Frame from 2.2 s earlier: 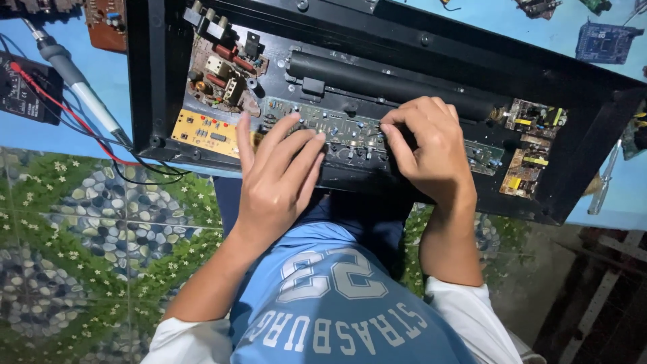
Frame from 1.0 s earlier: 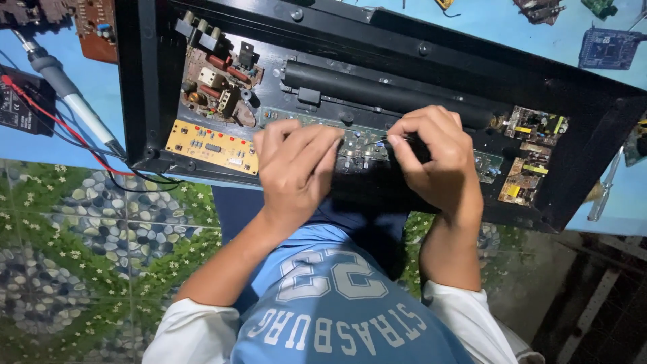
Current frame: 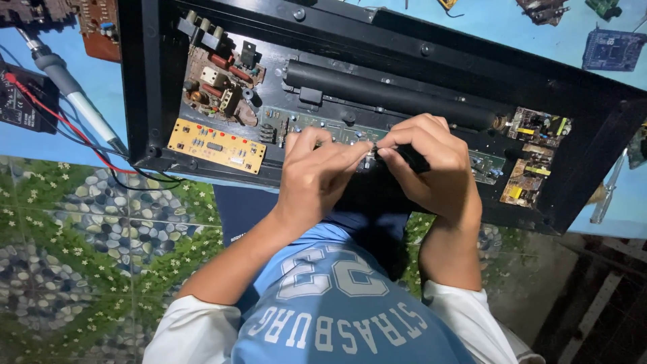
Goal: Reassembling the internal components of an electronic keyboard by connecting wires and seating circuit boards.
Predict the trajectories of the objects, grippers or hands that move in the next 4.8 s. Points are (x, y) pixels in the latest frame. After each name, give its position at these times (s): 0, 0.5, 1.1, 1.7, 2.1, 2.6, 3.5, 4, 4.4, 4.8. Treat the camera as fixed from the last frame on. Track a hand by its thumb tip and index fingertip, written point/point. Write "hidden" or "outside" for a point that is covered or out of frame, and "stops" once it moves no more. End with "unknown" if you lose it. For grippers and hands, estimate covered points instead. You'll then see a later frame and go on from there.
thin white wire: (375, 148) (380, 137) (377, 139) (377, 139) (376, 140) (374, 139) (367, 138) (363, 138) (362, 138) (397, 130)
left hand: (360, 151)/(372, 145) (328, 139)/(328, 121) (329, 143)/(331, 136) (326, 143)/(328, 138) (325, 145)/(328, 138) (326, 144)/(327, 139) (325, 145)/(327, 139) (325, 144)/(327, 137) (326, 143)/(328, 136) (333, 143)/(333, 121)
right hand: (381, 142)/(381, 148) (381, 129)/(385, 137) (380, 138)/(385, 136) (379, 137)/(388, 139) (380, 138)/(388, 139) (378, 135)/(385, 138) (371, 136)/(377, 139) (368, 140)/(372, 136) (366, 139)/(369, 135) (375, 135)/(373, 124)

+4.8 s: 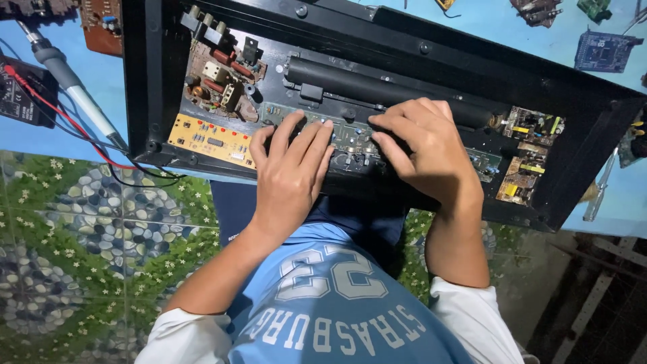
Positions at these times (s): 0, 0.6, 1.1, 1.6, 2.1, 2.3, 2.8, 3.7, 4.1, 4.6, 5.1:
thin white wire: (399, 123) (455, 102) stops
left hand: (334, 142)/(334, 119) (313, 166)/(325, 155) (315, 193)/(318, 190) (295, 172)/(292, 179) (263, 173)/(262, 175) (253, 170)/(254, 174) (262, 170)/(262, 175) (263, 160)/(263, 165) stops
right hand: (375, 134)/(373, 123) (468, 163)/(482, 142) (553, 172)/(575, 159) (582, 156)/(613, 142) (221, 131)/(211, 114) (227, 123)/(224, 109) (245, 76)/(233, 33) (217, 8)/outside (212, 32)/outside outside outside

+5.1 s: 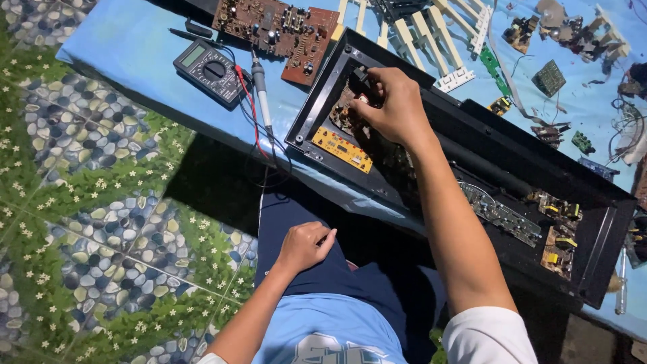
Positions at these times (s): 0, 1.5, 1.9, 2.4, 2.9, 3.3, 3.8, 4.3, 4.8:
left hand: (332, 230)/(327, 239) (332, 231)/(328, 238) (333, 231)/(328, 239) (332, 231)/(327, 239) (332, 232)/(327, 240) (333, 235)/(328, 244) (372, 245)/(376, 251) (421, 226)/(421, 230) (431, 223)/(429, 228)
right hand: (358, 101)/(371, 72) (355, 115)/(361, 93) (369, 114)/(376, 81) (374, 113)/(370, 104) (375, 124)/(374, 108) (458, 128)/(467, 101) (570, 140)/(580, 133) (542, 131)/(546, 129) (549, 121)/(547, 124)

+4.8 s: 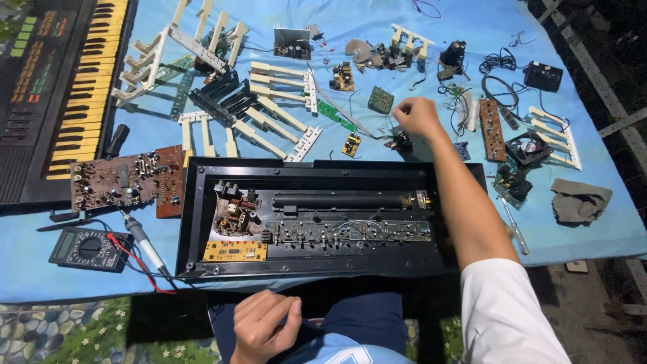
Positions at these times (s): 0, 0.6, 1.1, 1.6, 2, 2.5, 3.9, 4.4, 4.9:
thin red wire: (389, 119) (385, 121) (407, 93) (355, 137) (276, 203) (252, 271) (325, 225) (264, 275) (247, 269)
small square green circuit board: (380, 100) (380, 100) (402, 115) (354, 106) stops
left hand: (296, 299)/(297, 304) (286, 295)/(288, 302) (283, 288)/(280, 268) (302, 218)/(268, 186) (310, 218)/(297, 187) (272, 289)/(278, 293) (289, 298)/(282, 303) (290, 292)/(298, 279) (271, 279)/(280, 271)
right hand: (397, 113)/(398, 115) (385, 122)/(393, 122) (424, 81)/(424, 85) (415, 57)/(412, 59) (337, 199)/(331, 200) (329, 244)/(325, 242) (387, 210)/(387, 210) (314, 253)/(314, 255) (298, 255)/(302, 234)

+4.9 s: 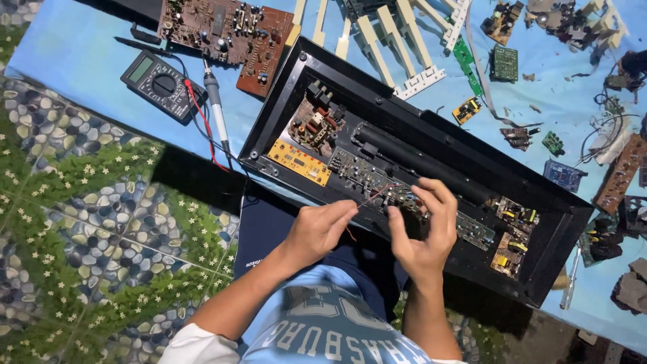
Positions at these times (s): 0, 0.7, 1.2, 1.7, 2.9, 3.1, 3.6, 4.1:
thin red wire: (366, 202) (367, 209) (355, 211) (354, 208) (331, 110) stops
left hand: (351, 211)/(362, 207) (355, 216)/(353, 215) (347, 212)/(340, 217) (344, 210)/(342, 212) (272, 126)/(256, 103) (266, 129)/(259, 109) stops
right hand: (392, 204)/(412, 188) (385, 202)/(382, 201) (363, 208)/(365, 197) (363, 204)/(361, 205) (336, 106)/(336, 109) stops

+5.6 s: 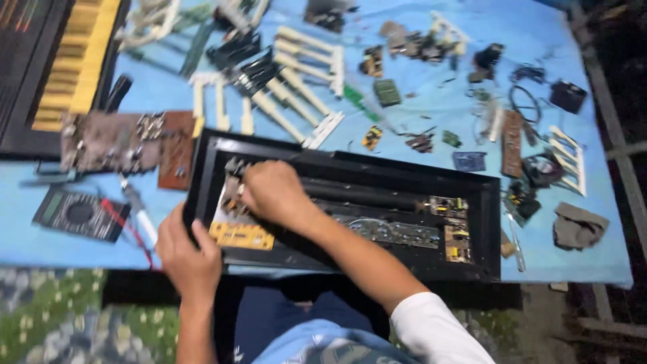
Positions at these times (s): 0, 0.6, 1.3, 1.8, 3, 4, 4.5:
left hand: (199, 226)/(183, 205) (204, 227)/(188, 202) (202, 232)/(188, 207) (211, 231)/(197, 205) (253, 215)/(249, 192) (257, 196)/(248, 182) (255, 194)/(248, 182)
right hand: (243, 190)/(259, 186) (250, 197)/(258, 195) (247, 203)/(258, 193) (254, 197)/(259, 196) (271, 201)/(256, 191) (327, 202)/(324, 202) (331, 203)/(327, 201)

